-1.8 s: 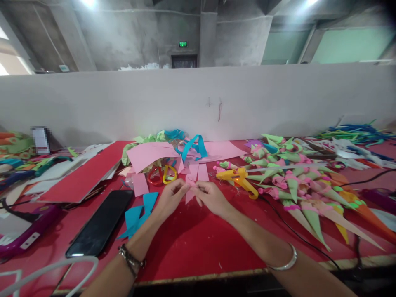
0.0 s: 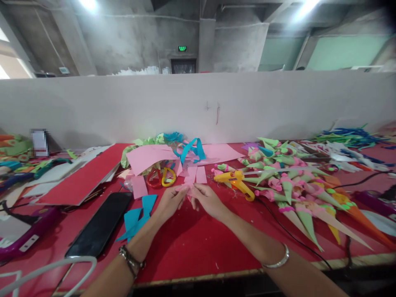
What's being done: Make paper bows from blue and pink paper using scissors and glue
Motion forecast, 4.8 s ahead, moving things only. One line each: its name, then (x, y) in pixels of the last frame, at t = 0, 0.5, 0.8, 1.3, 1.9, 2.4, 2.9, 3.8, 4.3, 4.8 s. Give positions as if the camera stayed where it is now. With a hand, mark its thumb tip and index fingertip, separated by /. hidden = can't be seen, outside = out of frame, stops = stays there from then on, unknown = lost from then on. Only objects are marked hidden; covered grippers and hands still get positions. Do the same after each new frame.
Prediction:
small pink paper piece: (187, 189) (190, 190) (188, 191) (188, 191) (187, 189) (191, 183) (189, 181) (189, 182) (187, 182) (181, 179)
left hand: (188, 186)/(182, 202) (190, 189)/(183, 204) (195, 194)/(195, 214) (188, 187)/(187, 202) (186, 186)/(185, 192) (189, 189)/(189, 201) (183, 183)/(181, 196) (186, 185)/(181, 199) (183, 182)/(180, 200) (182, 183)/(182, 197)
right hand: (191, 186)/(190, 196) (191, 187)/(192, 196) (191, 187)/(195, 195) (190, 187)/(195, 199) (190, 187)/(194, 200) (190, 188)/(193, 199) (190, 186)/(192, 195) (191, 188)/(195, 197) (186, 198)/(188, 208) (189, 196)/(190, 204)

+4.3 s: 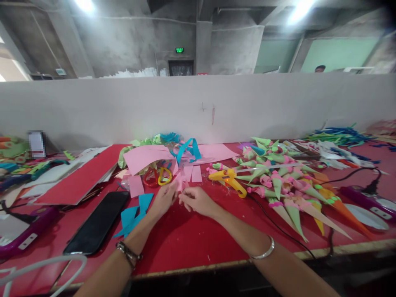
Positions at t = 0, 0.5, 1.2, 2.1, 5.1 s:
small pink paper piece: (181, 181) (175, 178) (180, 192) (179, 198) hidden
right hand: (180, 196)/(182, 205) (183, 194)/(184, 201) (183, 191)/(183, 196) (184, 198)/(189, 201) (189, 188)/(179, 184)

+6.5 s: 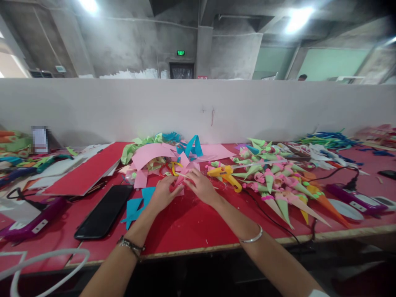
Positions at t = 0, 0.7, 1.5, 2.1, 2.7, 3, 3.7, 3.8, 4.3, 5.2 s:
left hand: (182, 184)/(181, 181) (182, 184)/(184, 186) (181, 182)/(182, 189) (181, 181)/(182, 183) (178, 178)/(179, 189) (178, 178)/(178, 189) (180, 180)/(178, 190) (180, 181)/(178, 190) (180, 181)/(177, 189) (177, 179)/(173, 189)
right hand: (185, 180)/(183, 179) (185, 180)/(184, 165) (184, 182)/(183, 168) (183, 183)/(187, 190) (184, 182)/(189, 190) (183, 185)/(188, 190) (182, 183)/(186, 193) (182, 184)/(188, 195) (181, 186)/(183, 193) unknown

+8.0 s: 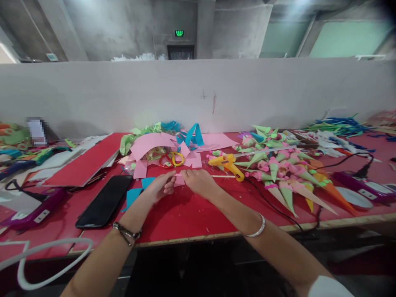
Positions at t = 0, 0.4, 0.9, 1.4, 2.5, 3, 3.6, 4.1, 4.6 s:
small pink paper piece: (179, 179) (179, 180) (179, 180) (179, 180) (177, 167) (172, 167) (177, 171) (180, 171) (181, 171)
thin wooden stick: (209, 176) (208, 176) (207, 177) (202, 175) (198, 172) (198, 172) (196, 174) (199, 174) (201, 173)
left hand: (178, 171)/(173, 181) (175, 173)/(171, 181) (176, 171)/(173, 183) (167, 167)/(166, 175) (178, 173)/(175, 172) (176, 168)/(177, 181) (181, 175)/(181, 186) (177, 170)/(179, 181) (178, 169)/(180, 184)
right hand: (188, 176)/(185, 177) (184, 176)/(185, 176) (182, 178)/(184, 176) (189, 173)/(187, 168) (185, 166)/(182, 165) (183, 167)/(184, 158) (181, 172)/(186, 182) (183, 172)/(189, 181) (184, 172)/(187, 178)

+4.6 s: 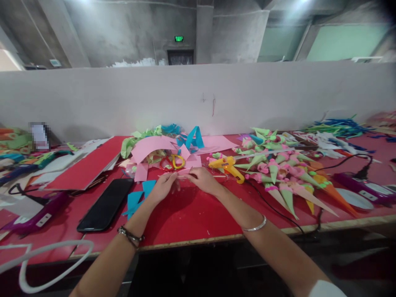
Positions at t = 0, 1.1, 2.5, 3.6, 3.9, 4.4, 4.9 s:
left hand: (179, 172)/(181, 186) (180, 177)/(180, 182) (177, 172)/(172, 186) (179, 174)/(178, 182) (178, 174)/(175, 187) (175, 170)/(173, 184) (176, 171)/(175, 176)
right hand: (185, 175)/(188, 181) (185, 177)/(191, 184) (183, 180)/(177, 179) (182, 178)/(183, 183) (181, 179)/(182, 187) (181, 179)/(183, 180) (184, 175)/(185, 187)

